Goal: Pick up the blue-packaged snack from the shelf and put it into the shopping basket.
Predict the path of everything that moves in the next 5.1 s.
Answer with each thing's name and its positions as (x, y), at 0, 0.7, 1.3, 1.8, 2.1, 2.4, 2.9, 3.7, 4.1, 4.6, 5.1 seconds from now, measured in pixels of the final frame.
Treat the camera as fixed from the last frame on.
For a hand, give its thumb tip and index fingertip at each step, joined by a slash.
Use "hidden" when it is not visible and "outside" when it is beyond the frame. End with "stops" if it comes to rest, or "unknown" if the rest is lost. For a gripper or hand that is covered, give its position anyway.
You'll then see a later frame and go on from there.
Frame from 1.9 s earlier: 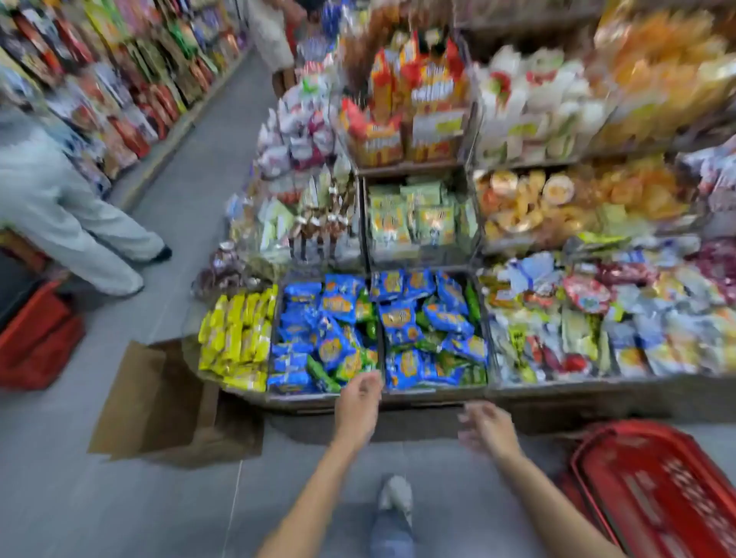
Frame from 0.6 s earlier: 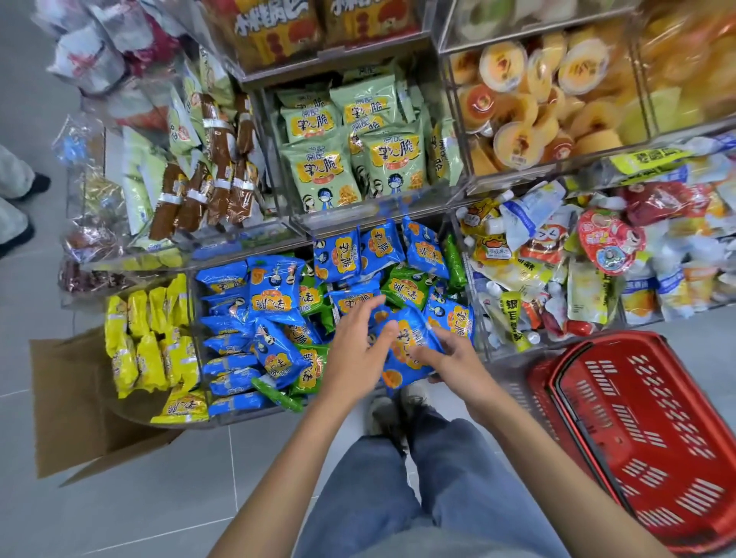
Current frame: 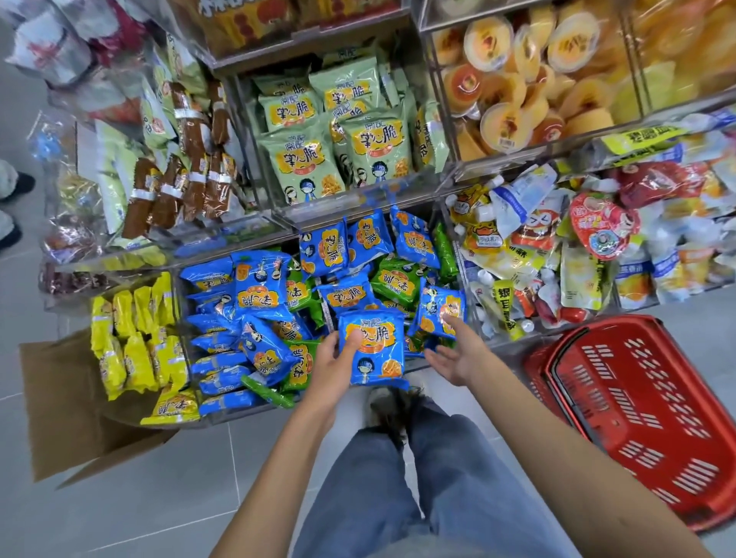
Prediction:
blue snack packet: (371, 346) (358, 331) hidden hidden hidden hidden hidden hidden hidden hidden hidden
blue snack packet: (439, 311) (433, 316) (342, 352) (312, 357) (306, 349) (291, 341) hidden hidden hidden hidden hidden
blue snack packet: (347, 292) (347, 292) (347, 292) (345, 293) (343, 296) (360, 294) (316, 312) (297, 326) (303, 337) (431, 366) (663, 429)
blue snack packet: (323, 249) (323, 249) (323, 249) (323, 249) (323, 249) (323, 249) (323, 249) (319, 246) (368, 277) (539, 421) (717, 524)
left hand: (358, 327)/(363, 330) (346, 314)/(344, 318) (341, 341)/(325, 337) (314, 346)/(296, 349) (306, 339)/(286, 343) (293, 329)/(264, 336) (309, 308)/(295, 305) (295, 323)/(284, 331) (308, 336)/(285, 333) (441, 373)/(424, 344) (680, 431)/(648, 410)
right hand: (436, 313)/(441, 330) (435, 320)/(451, 319) (360, 338)/(350, 339) (351, 298)/(365, 270) (353, 304)/(361, 290) (363, 276)/(371, 265) (326, 289)/(314, 295) (313, 244)/(343, 255) (369, 284)/(379, 279) (552, 417)/(547, 412) outside/(735, 523)

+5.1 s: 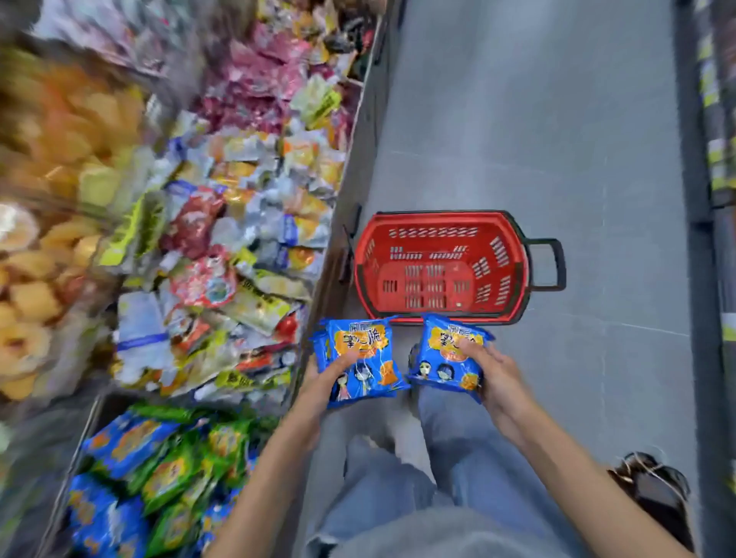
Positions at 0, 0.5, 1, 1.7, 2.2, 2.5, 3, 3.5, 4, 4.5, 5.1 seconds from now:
blue snack packet: hidden hidden hidden hidden hidden hidden hidden (371, 275) (372, 276) (393, 274) (395, 294)
blue snack packet: hidden hidden hidden (364, 278) (371, 280) (370, 281) (375, 282) (403, 280) (395, 297) hidden hidden
blue snack packet: (362, 358) (394, 283) (378, 299) (387, 279) (403, 280) (393, 296) (391, 267) (391, 267) hidden hidden hidden
blue snack packet: (451, 353) (429, 279) (392, 290) (391, 279) (389, 269) hidden hidden hidden hidden hidden hidden
left hand: (359, 357)/(359, 343) (395, 278)/(386, 283) (364, 293)/(359, 295) (390, 278)/(374, 275) (378, 277)/(366, 276) (377, 277)/(364, 275) (384, 278)/(367, 273) (367, 279)/(364, 276) (369, 280)/(365, 277) (380, 279)/(362, 268) (376, 294)/(365, 277)
right hand: (453, 343)/(450, 345) (428, 270)/(430, 280) (395, 294)/(397, 296) (385, 273)/(384, 272) (403, 279)/(408, 273) (396, 293)/(402, 292) (385, 268)/(382, 275) (405, 280)/(408, 278) (400, 291)/(412, 288) (394, 277)/(395, 273) (397, 292)/(411, 291)

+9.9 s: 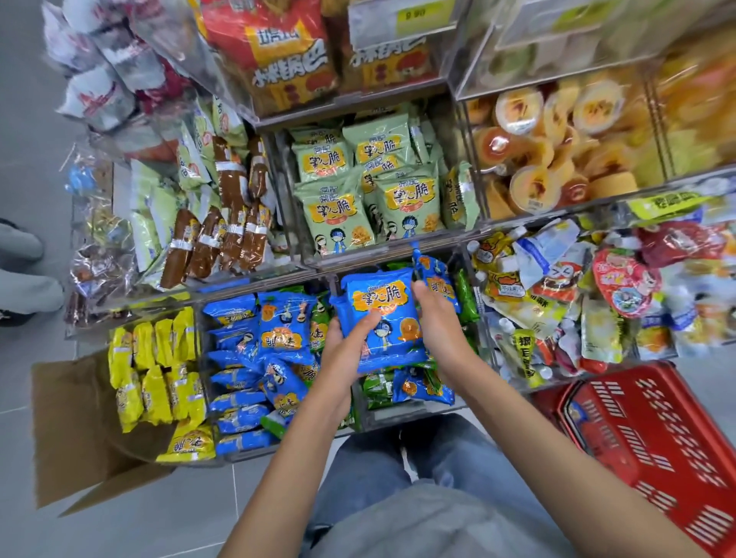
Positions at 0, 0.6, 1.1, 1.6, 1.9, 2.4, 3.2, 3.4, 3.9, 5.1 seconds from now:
blue snack packet: (383, 316) (362, 323) (339, 327) (337, 340) hidden hidden hidden hidden hidden hidden
blue snack packet: (435, 277) (428, 276) (422, 307) (404, 324) (362, 354) (318, 355) (316, 355) (326, 380) (454, 483) (719, 440)
blue snack packet: hidden hidden hidden hidden (365, 291) (361, 303) (375, 296) (414, 316) (558, 502) (691, 452)
left hand: (384, 311)/(363, 314) (360, 317)/(341, 318) (339, 317)/(291, 316) (331, 335)/(294, 328) (358, 339)/(342, 333) (320, 360)/(322, 351) (325, 359)/(315, 347) (334, 379)/(317, 357) (447, 470)/(427, 417) (671, 438)/(646, 427)
right hand: (416, 281)/(408, 282) (420, 275)/(436, 296) (427, 301)/(445, 274) (398, 288)/(403, 305) (365, 314)/(380, 307) (367, 304)/(364, 274) (380, 303)/(376, 279) (412, 314)/(413, 318) (582, 486)/(572, 487) (681, 449)/(682, 446)

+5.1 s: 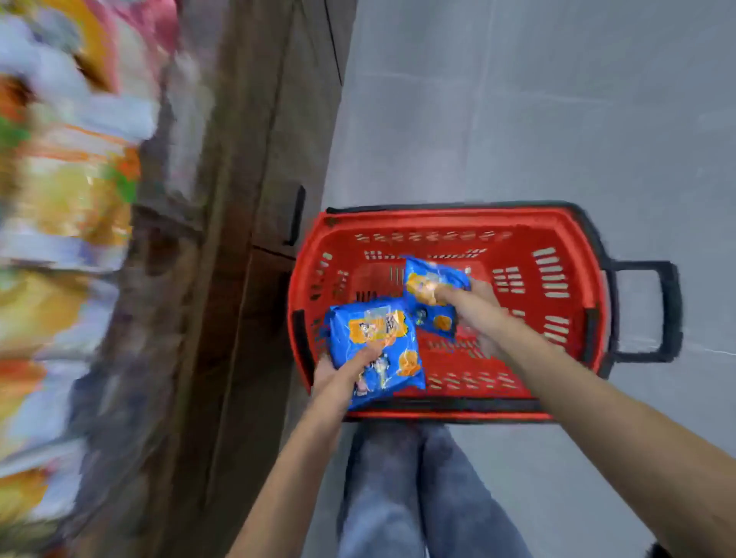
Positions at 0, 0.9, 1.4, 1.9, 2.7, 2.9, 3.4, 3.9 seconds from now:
blue snack packet: hidden hidden (343, 301) (364, 322) (364, 312) (382, 284) (362, 283) (367, 281)
blue snack packet: (376, 349) (361, 297) (360, 283) (367, 274) (352, 272) (352, 272) hidden hidden
blue snack packet: (435, 295) (376, 275) (370, 268) hidden hidden hidden hidden hidden
left hand: (385, 348)/(372, 344) (374, 313)/(372, 309) (362, 290)/(364, 294) (361, 311)/(354, 320) (350, 299)/(360, 305) (349, 310)/(349, 316) (357, 323)/(349, 320) (358, 316)/(361, 310)
right hand: (432, 293)/(429, 288) (375, 271)/(391, 270) (379, 295)/(373, 294) (380, 274)/(384, 272) (367, 302)/(374, 308) (387, 280)/(391, 281) (366, 277)/(379, 279) (370, 313)/(372, 306)

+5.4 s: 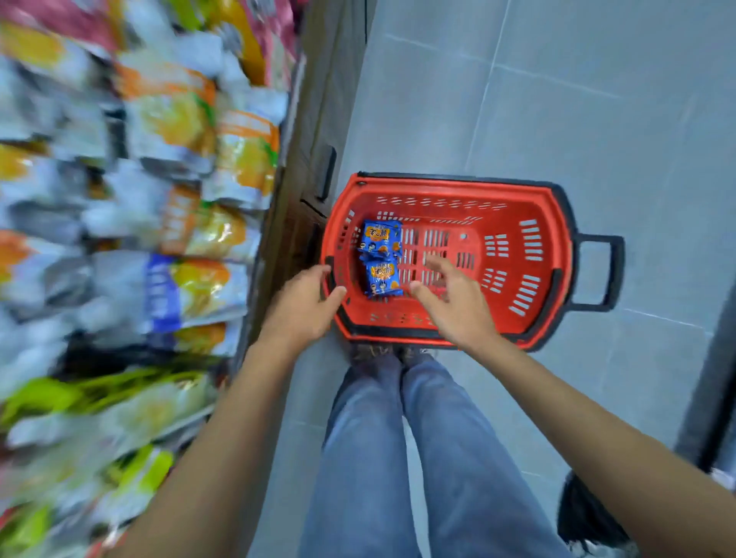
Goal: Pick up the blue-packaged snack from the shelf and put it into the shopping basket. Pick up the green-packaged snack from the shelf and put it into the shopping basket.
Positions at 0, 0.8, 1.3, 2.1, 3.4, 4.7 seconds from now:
left hand: (342, 285)/(332, 266) outside outside outside outside outside
right hand: (410, 282)/(424, 256) outside outside outside outside outside

